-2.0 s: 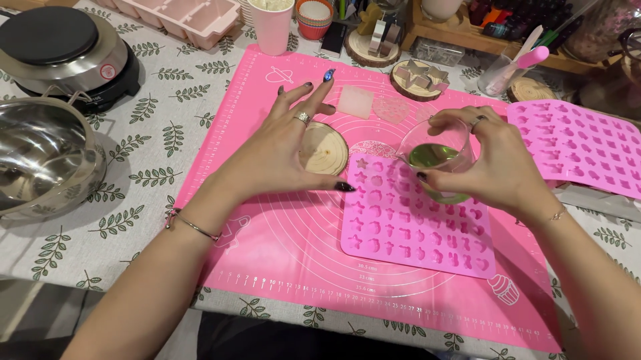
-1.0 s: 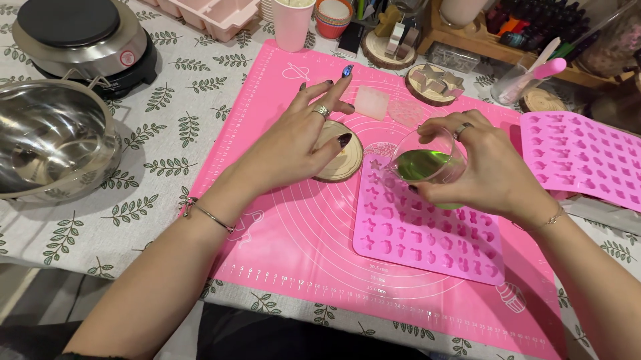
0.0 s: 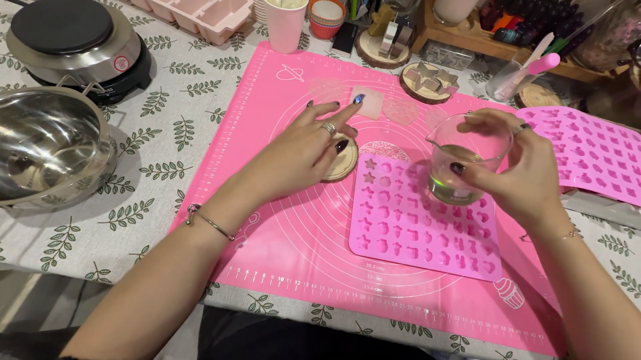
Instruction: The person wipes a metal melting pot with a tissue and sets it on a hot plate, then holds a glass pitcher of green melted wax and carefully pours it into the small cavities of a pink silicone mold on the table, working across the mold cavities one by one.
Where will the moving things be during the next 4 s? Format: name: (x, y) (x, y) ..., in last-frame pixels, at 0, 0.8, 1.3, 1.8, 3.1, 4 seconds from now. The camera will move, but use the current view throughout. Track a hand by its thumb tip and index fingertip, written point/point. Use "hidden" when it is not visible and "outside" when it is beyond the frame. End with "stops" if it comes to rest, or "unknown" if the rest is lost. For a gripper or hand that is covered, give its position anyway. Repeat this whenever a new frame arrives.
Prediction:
clear glass pitcher of green wax: (466, 159) (449, 165) (447, 164) (446, 162) (456, 160) (456, 165)
left hand: (333, 149)/(354, 126) (323, 141)/(346, 88) stops
right hand: (467, 169)/(472, 118) (442, 179)/(449, 135) (439, 177)/(446, 131) (437, 175)/(445, 128) (447, 170)/(456, 129) (448, 177)/(457, 136)

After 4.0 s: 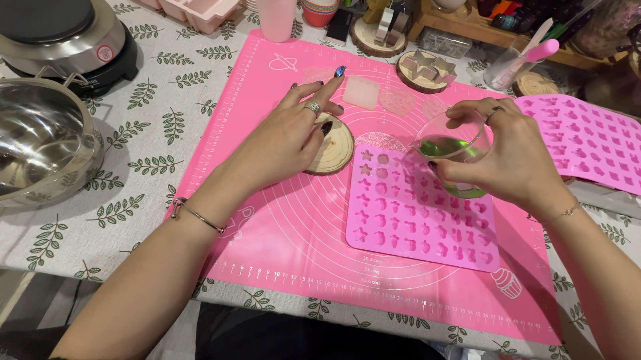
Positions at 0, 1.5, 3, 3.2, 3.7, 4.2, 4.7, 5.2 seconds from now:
clear glass pitcher of green wax: (455, 152) (459, 162) (463, 162) (467, 161) (466, 160) (466, 160) (467, 162) (462, 170)
right hand: (446, 165)/(456, 122) (450, 177)/(463, 128) (455, 174)/(468, 132) (458, 171)/(471, 131) (457, 170)/(471, 128) (458, 172)/(472, 129) (458, 175)/(472, 134) (454, 186)/(468, 137)

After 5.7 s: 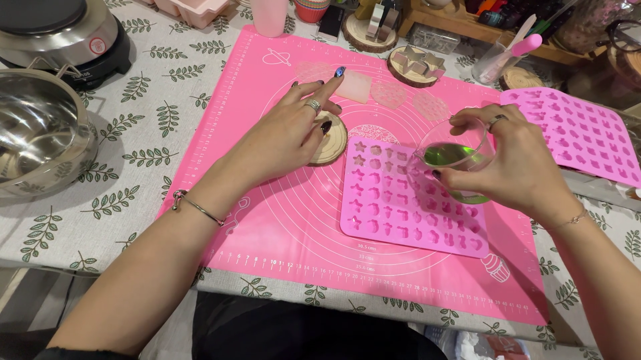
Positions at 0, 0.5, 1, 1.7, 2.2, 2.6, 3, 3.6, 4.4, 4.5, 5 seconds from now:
clear glass pitcher of green wax: (456, 159) (465, 157) (469, 153) (469, 153) (470, 161) (468, 162) (470, 163) (472, 164) (473, 172) stops
left hand: (316, 128)/(337, 77) (318, 128)/(338, 75) (318, 130)/(338, 77) (319, 129)/(340, 79) (317, 130)/(339, 82) (319, 132)/(341, 84) (318, 133)/(341, 87) (319, 132)/(342, 95) (319, 132)/(340, 93) (319, 132)/(341, 101) (318, 133)/(338, 114)
right hand: (448, 176)/(461, 126) (456, 169)/(469, 125) (459, 165)/(473, 121) (459, 166)/(474, 123) (461, 174)/(475, 130) (461, 177)/(474, 131) (462, 177)/(476, 131) (464, 178)/(478, 130) (466, 188)/(476, 140) stops

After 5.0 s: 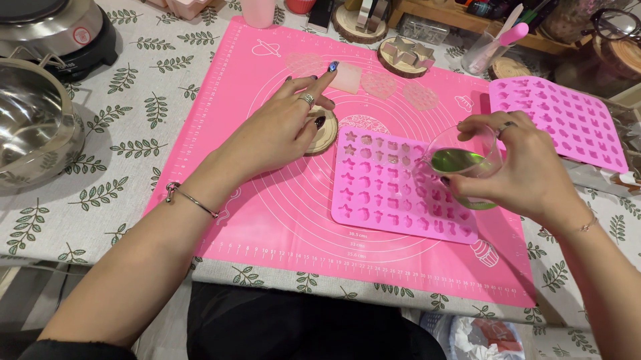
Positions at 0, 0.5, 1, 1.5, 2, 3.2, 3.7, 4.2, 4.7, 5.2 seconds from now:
clear glass pitcher of green wax: (464, 165) (462, 166) (462, 166) (460, 167) (451, 160) (455, 158) (442, 156) (429, 156) stops
left hand: (309, 124)/(328, 105) (310, 123)/(332, 88) (310, 124)/(332, 86) (310, 124)/(331, 73) (312, 122)/(332, 68) stops
right hand: (456, 181)/(467, 133) (455, 184)/(465, 134) (453, 183)/(464, 134) (451, 184)/(460, 134) (442, 180)/(451, 130) (447, 174)/(456, 126) (435, 175)/(441, 123) (422, 174)/(429, 120) stops

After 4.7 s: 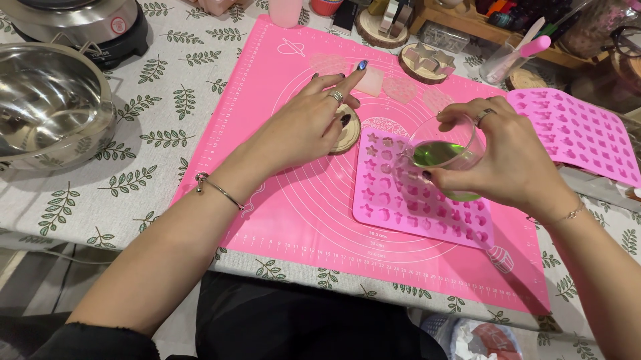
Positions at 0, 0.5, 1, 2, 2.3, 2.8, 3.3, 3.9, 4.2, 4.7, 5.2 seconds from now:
clear glass pitcher of green wax: (447, 157) (449, 155) (442, 155) (430, 150) (430, 149) (430, 150) (430, 150) (430, 152) (430, 159) (430, 164) (429, 165)
right hand: (439, 176)/(447, 122) (441, 173)/(449, 120) (434, 173)/(440, 121) (423, 170)/(431, 116) (423, 168)/(431, 116) (424, 168)/(431, 115) (423, 168)/(430, 116) (424, 172)/(431, 119) (424, 180)/(430, 126) (426, 185)/(429, 130) (425, 186)/(427, 132)

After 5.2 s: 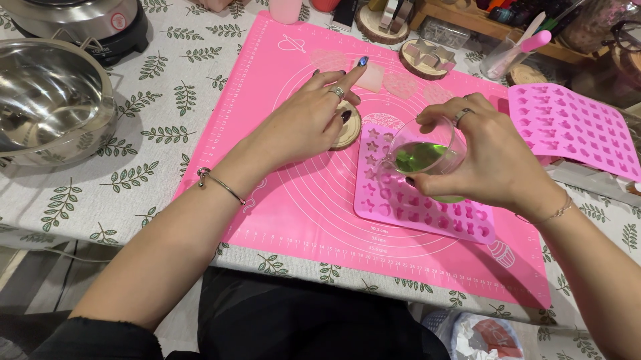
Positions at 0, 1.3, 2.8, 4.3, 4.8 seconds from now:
clear glass pitcher of green wax: (429, 158) (445, 163) (452, 168) (468, 175) (471, 175)
left hand: (336, 116)/(360, 62) (335, 117)/(360, 63) (336, 119)/(364, 64) (334, 120)/(361, 94) (334, 120)/(361, 89)
right hand: (424, 179)/(426, 125) (438, 183)/(442, 130) (447, 186)/(453, 135) (461, 192)/(472, 142) (463, 193)/(473, 143)

